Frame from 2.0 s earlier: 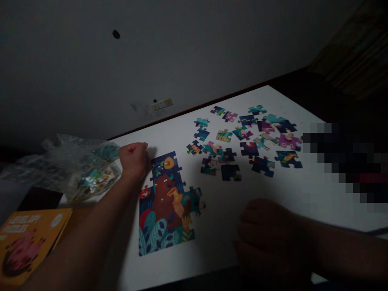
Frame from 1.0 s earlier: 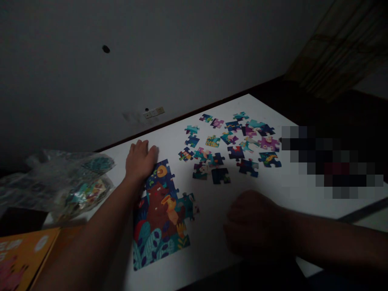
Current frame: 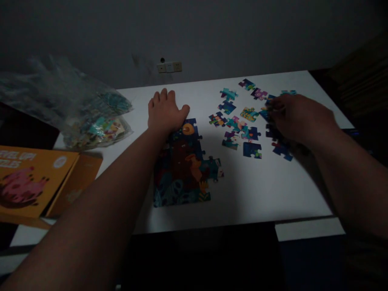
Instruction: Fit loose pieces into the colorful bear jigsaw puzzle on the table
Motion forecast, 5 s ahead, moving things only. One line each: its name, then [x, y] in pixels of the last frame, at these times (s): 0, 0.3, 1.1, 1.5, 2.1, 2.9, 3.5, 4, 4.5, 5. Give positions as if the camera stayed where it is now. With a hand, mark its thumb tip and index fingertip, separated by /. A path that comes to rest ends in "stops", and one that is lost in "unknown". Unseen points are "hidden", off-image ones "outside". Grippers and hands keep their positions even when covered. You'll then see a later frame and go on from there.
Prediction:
dark teal jigsaw piece with pink flower: [267, 115] [266, 114] [228, 150] [211, 180] [211, 182] [218, 188] [217, 186] [213, 187] [218, 187] [218, 187]
left hand: [186, 107]/[177, 92] [186, 106]/[178, 93] [184, 106]/[177, 96] [186, 107]/[180, 95] [188, 107]/[182, 95] [188, 108]/[182, 93] [191, 106]/[179, 94] [197, 107]/[181, 95] [193, 106]/[179, 91] [193, 103]/[177, 89]
right hand: [264, 113]/[265, 110] [263, 117]/[265, 106] [232, 155]/[222, 140] [215, 189]/[200, 185] [215, 188]/[206, 185] [224, 183]/[225, 187] [220, 183]/[223, 186] [213, 189]/[207, 180] [248, 146]/[232, 148] [296, 85]/[300, 111]

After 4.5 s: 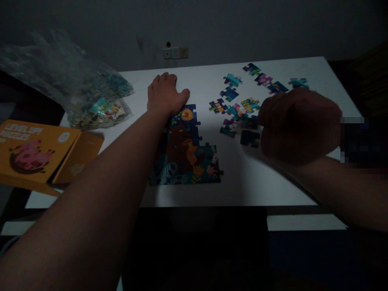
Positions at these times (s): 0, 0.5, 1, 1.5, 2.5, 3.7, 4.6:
left hand: [194, 91]/[182, 76] [194, 89]/[180, 75] [196, 80]/[173, 66] [196, 67]/[174, 66] [200, 65]/[177, 57] [191, 68]/[171, 71] [189, 66]/[168, 72]
right hand: [242, 130]/[228, 134] [299, 66]/[303, 97] [282, 63]/[259, 99] [241, 126]/[222, 116] [261, 118]/[243, 113] [305, 85]/[300, 85] [300, 124]/[285, 111]

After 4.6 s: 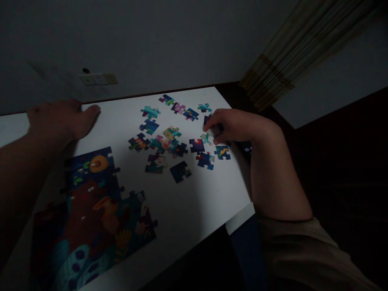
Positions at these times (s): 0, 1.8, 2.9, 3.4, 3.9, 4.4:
white and light teal jigsaw piece: [207, 138] [195, 127] [175, 172] [169, 161] [171, 165] [166, 151]
left hand: [101, 105]/[78, 111] [103, 107]/[81, 107] [99, 106]/[87, 104] [98, 104]/[85, 105] [99, 104]/[94, 106] [104, 102]/[96, 107]
right hand: [216, 143]/[204, 133] [193, 121]/[200, 128] [180, 167]/[178, 159] [169, 156]/[166, 149] [170, 162]/[164, 163] [171, 149]/[168, 155]

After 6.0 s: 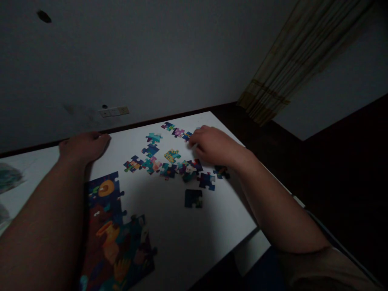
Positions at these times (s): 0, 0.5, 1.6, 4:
teal jigsaw piece with rabbit ear: [214, 140] [217, 140] [150, 228] [158, 220]
right hand: [200, 151]/[192, 150] [216, 140]/[218, 142] [160, 217]/[147, 220] [195, 188]/[179, 178]

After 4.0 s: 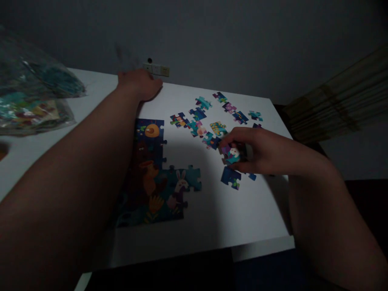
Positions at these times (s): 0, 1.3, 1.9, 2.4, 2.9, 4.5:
white and light teal jigsaw piece: [230, 145] [230, 145] [230, 145] [230, 145] [230, 145] [214, 192]
purple and teal jigsaw piece with white patch: [231, 154] [194, 203] [190, 205] [192, 205] stops
right hand: [234, 166]/[219, 150] [206, 200]/[191, 196] [196, 211]/[186, 209] [198, 210]/[192, 210] [212, 181]/[208, 184] [212, 196]/[217, 188]

